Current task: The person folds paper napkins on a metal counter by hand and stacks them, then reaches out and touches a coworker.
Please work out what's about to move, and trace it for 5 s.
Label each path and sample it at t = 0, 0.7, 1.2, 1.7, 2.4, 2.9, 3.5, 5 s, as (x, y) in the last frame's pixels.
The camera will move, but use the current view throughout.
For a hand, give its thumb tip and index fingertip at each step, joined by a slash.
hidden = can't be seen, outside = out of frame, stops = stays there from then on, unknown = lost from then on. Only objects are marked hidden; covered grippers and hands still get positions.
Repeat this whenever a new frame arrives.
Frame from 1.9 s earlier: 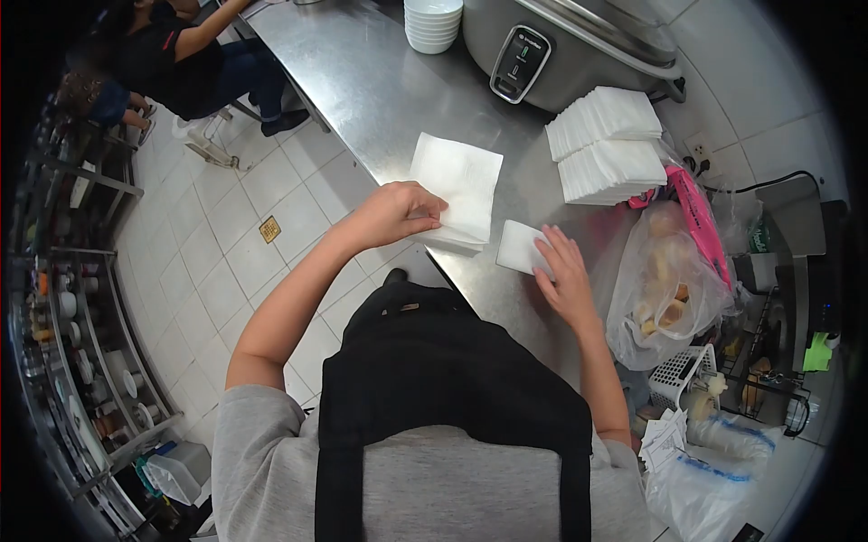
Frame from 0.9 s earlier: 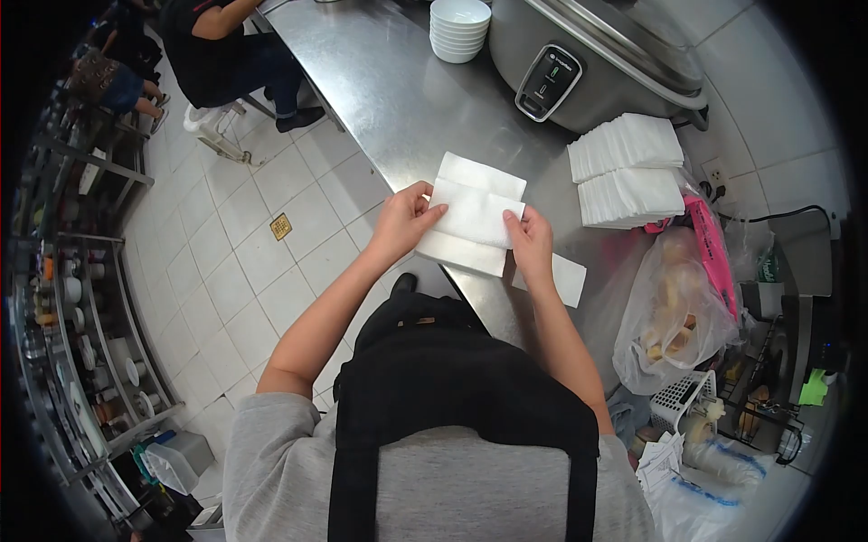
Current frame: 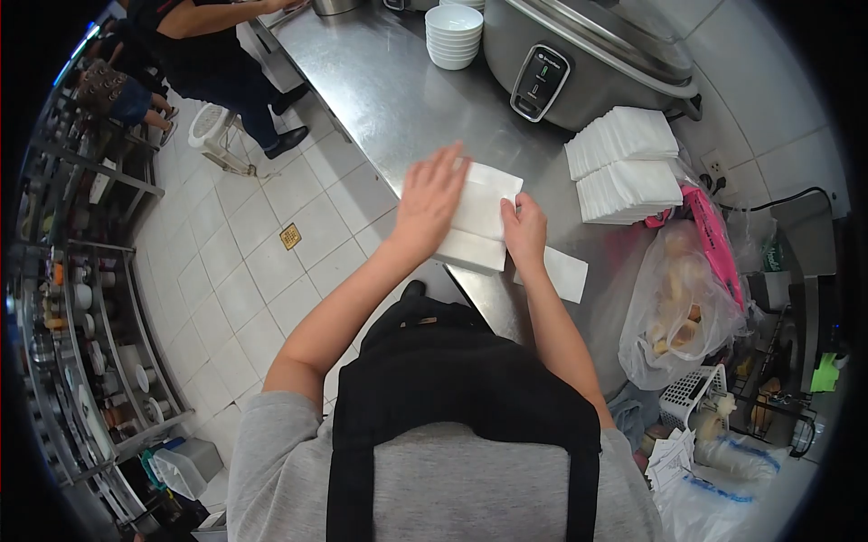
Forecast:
white paper napkin: (477, 206) (469, 223) (476, 235) (564, 271) stops
white paper napkin: hidden hidden (489, 207) (489, 207) (489, 207) (489, 207) (472, 202) (453, 204)
left hand: (454, 186)/(456, 151) (453, 253)/(466, 208) (465, 223)/(466, 195) (545, 251)/(561, 218) (531, 254)/(550, 227) (550, 313)/(560, 264) (449, 247)/(460, 231) (424, 198)/(412, 180)
right hand: (503, 197)/(512, 208) (479, 248)/(484, 213) (518, 258)/(504, 239) (580, 270)/(591, 257) (571, 273)/(588, 258) (558, 275)/(569, 247) (497, 259)/(495, 241) (489, 190)/(500, 201)

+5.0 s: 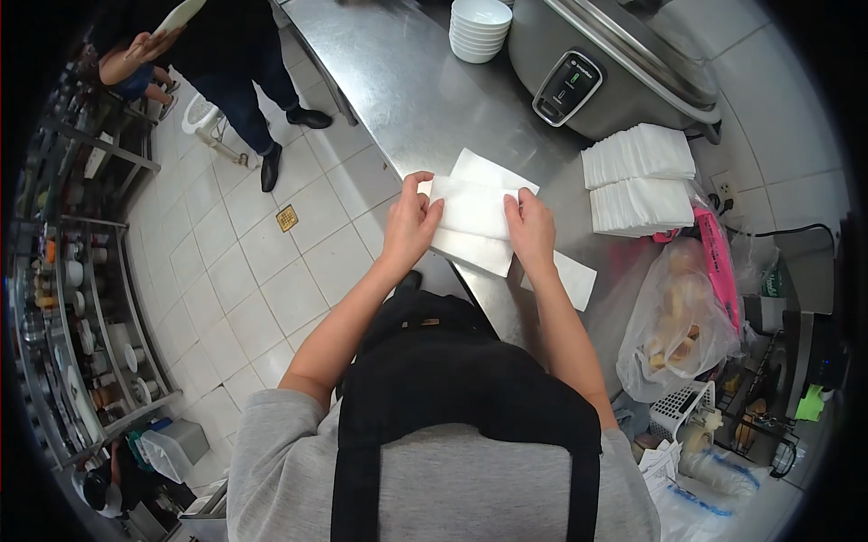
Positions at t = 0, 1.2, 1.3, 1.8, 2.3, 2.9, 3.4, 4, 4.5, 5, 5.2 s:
white paper napkin: (473, 209) (476, 213) (478, 204) (574, 265) (562, 279) (572, 285) stops
white paper napkin: hidden hidden hidden (486, 207) (486, 207) (491, 208) (488, 226) (493, 214) (493, 209) (488, 214) (498, 208)
left hand: (440, 198)/(429, 178) (442, 251)/(448, 208) (431, 233)/(423, 193) (563, 261)/(568, 234) (538, 261)/(558, 236) (470, 246)/(480, 234) (478, 253)/(472, 231) (463, 196)/(454, 181) (463, 192)/(455, 162) (465, 189)/(467, 150) (469, 180)/(463, 138)
right hand: (507, 194)/(517, 206) (492, 230)/(491, 202) (503, 222)/(497, 198) (607, 263)/(608, 244) (585, 283)/(597, 273) (547, 260)/(550, 246) (510, 256)/(504, 239) (520, 209)/(522, 210) (522, 210)/(531, 207) (501, 254)/(509, 219) (530, 234)/(525, 215)

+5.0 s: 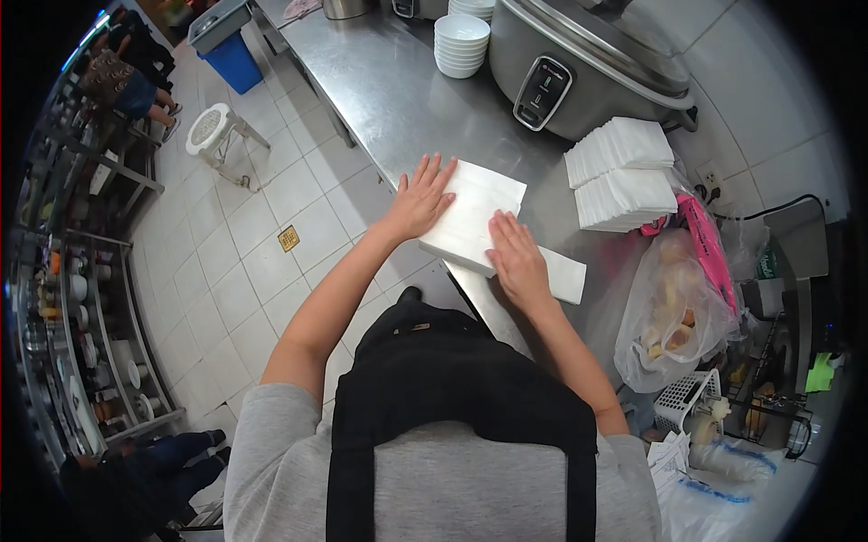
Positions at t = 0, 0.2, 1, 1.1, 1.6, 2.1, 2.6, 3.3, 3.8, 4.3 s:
white paper napkin: (472, 210) (480, 203) (565, 273) (562, 273) stops
left hand: (452, 191)/(452, 156) (454, 181)/(447, 144) (540, 258)/(543, 204) (533, 260)/(541, 210) (543, 279)/(546, 227) (549, 286)/(558, 246) (448, 245)/(467, 220) (461, 232)/(459, 221) (442, 225)/(449, 215) (448, 189)/(439, 171)
right hand: (488, 249)/(494, 216) (514, 229)/(508, 211) (583, 269)/(599, 251) (576, 271)/(592, 254) (598, 268)/(597, 256) (555, 269)/(570, 240) (546, 255)/(558, 226) (495, 243)/(490, 225) (501, 227)/(498, 224) (507, 200)/(512, 212)

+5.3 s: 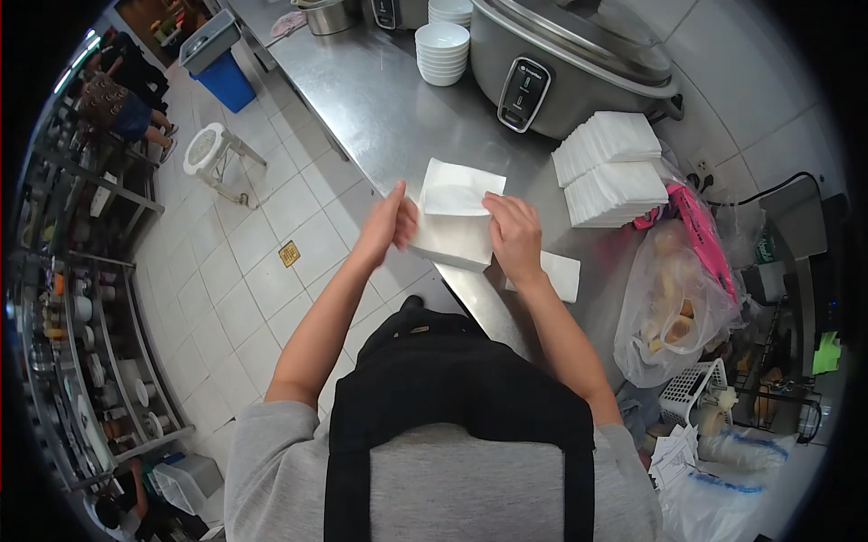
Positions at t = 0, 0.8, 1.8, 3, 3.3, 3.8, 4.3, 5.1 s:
white paper napkin: (457, 198) (560, 265) (544, 271) stops
white paper napkin: hidden (460, 211) (463, 206) (456, 220) (461, 213) (462, 208) (449, 213) (558, 257)
left hand: (402, 181)/(414, 210) (535, 260)/(536, 208) (454, 251)/(470, 225) (434, 220)/(436, 211) (431, 202)/(423, 197) (430, 195)/(423, 169) (425, 189)/(414, 168) (537, 250)/(536, 230)
right hand: (493, 217)/(487, 198) (579, 262)/(589, 247) (548, 242)/(551, 219) (486, 224)/(486, 221) (488, 204)/(490, 206) (489, 202)/(497, 203) (465, 235)/(457, 210) (581, 255)/(592, 234)

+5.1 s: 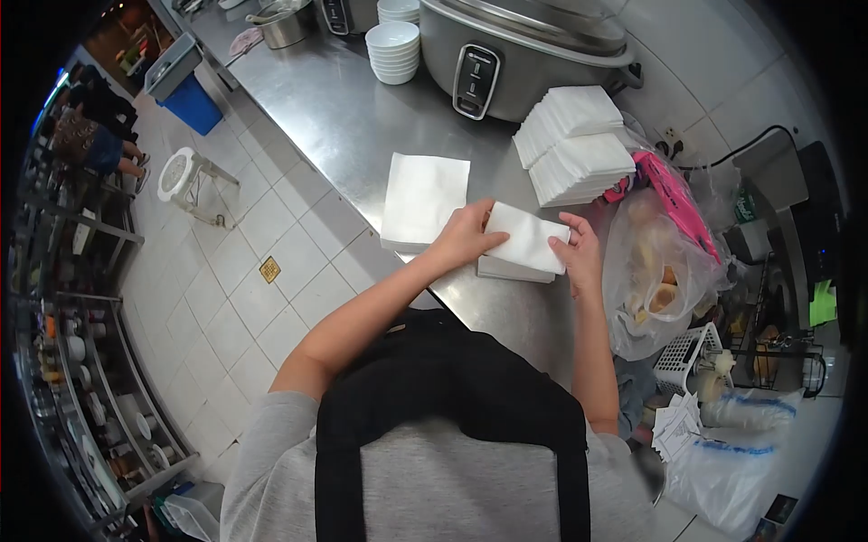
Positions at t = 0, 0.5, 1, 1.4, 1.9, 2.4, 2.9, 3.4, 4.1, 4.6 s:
white paper napkin: (525, 237) (517, 253) stops
left hand: (503, 232)/(501, 213) (489, 252)/(496, 221) (494, 285)/(508, 227) (521, 286)/(521, 225) (457, 249)/(472, 210) (418, 222)/(421, 214) (421, 207)/(422, 202) (401, 208)/(397, 191) (397, 196)/(381, 168) (397, 196)/(380, 172)
right hand: (550, 233)/(560, 211) (542, 249)/(555, 225) (529, 286)/(529, 221) (521, 263)/(527, 226) (517, 256)/(529, 218) (474, 237)/(469, 210) (456, 229)/(447, 201) (446, 197)/(446, 197) (455, 191)/(464, 195) (434, 234)/(434, 203)

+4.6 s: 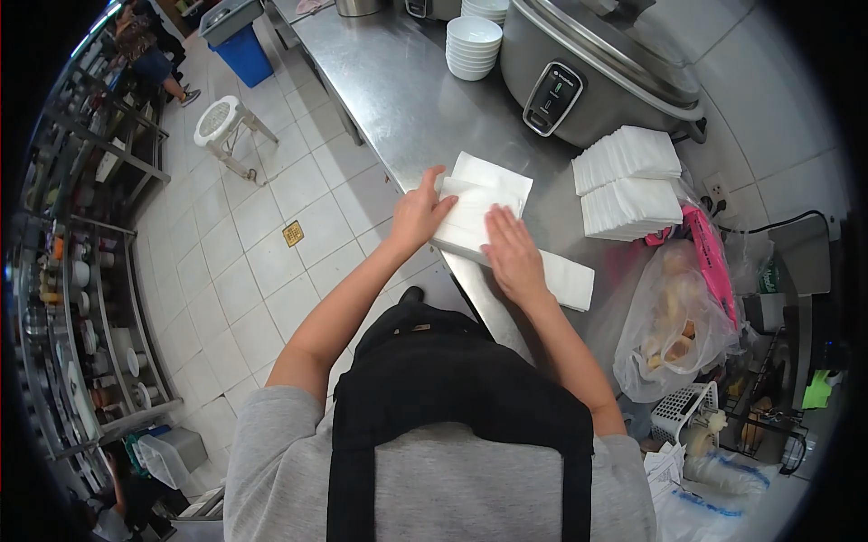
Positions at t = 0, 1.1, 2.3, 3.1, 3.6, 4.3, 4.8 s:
white paper napkin: (473, 213) (563, 279) stops
white paper napkin: hidden (485, 206) (484, 209) (480, 241) (476, 215) (480, 209) (506, 207)
left hand: (455, 195)/(441, 167) (540, 263)/(552, 219) (462, 238)/(461, 229) (462, 246)/(462, 232) (448, 206)/(437, 189) (448, 208)/(438, 171) (475, 208)/(479, 166)
right hand: (485, 243)/(491, 211) (585, 278)/(603, 260) (499, 264)/(497, 232) (500, 246)/(501, 238) (501, 199)/(514, 212) (460, 259)/(459, 213) (521, 212)/(543, 177)

